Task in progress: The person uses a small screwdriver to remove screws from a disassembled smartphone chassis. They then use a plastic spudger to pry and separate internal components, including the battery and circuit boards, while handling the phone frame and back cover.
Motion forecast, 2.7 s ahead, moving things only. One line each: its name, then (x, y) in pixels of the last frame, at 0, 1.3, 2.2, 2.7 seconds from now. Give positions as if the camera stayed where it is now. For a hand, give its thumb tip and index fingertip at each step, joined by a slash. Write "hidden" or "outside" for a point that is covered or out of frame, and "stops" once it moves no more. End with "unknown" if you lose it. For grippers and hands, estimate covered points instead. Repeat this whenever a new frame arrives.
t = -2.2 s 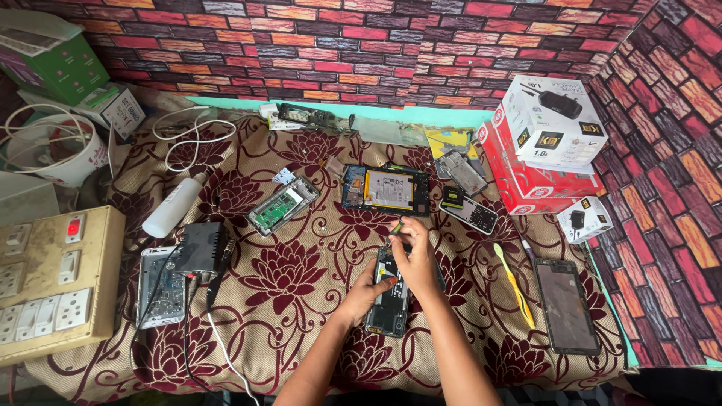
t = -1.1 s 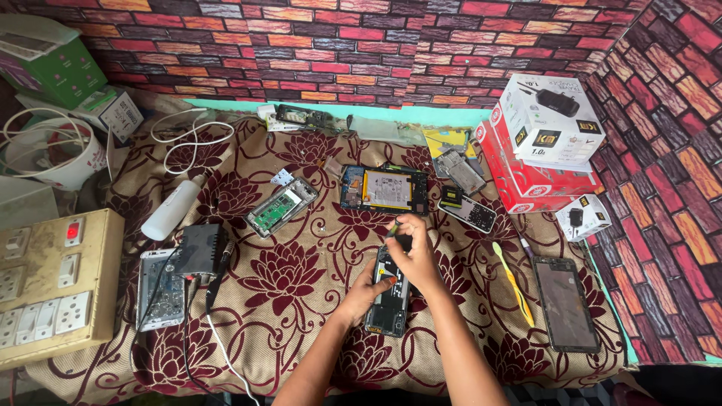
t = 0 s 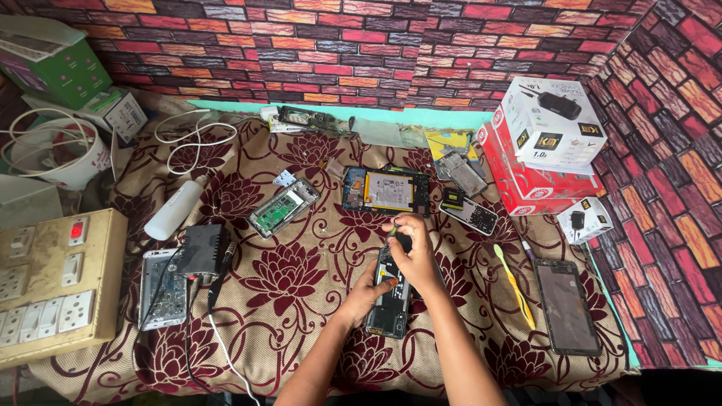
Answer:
right hand: (391, 239)/(399, 222) (391, 252)/(385, 243) (388, 250)/(392, 247) (405, 263)/(410, 261)

